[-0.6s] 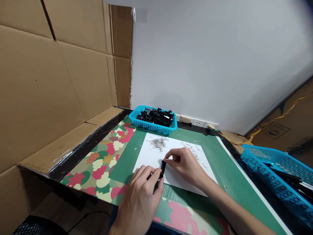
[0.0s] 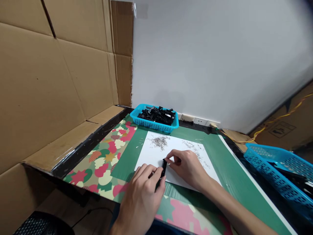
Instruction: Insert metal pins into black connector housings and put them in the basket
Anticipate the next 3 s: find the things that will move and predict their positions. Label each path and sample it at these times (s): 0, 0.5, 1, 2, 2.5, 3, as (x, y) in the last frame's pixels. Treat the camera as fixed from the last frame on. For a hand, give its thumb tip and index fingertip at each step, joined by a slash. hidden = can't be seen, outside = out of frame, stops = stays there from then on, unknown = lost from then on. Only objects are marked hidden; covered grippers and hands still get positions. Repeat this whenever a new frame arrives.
thin metal pin: hidden hidden hidden (170, 161) (170, 157) (172, 147)
right hand: (170, 159)/(168, 161) (170, 160)/(168, 162) (169, 160)/(168, 164) (172, 161)/(176, 170) (173, 156)/(169, 162) (168, 146)/(166, 156)

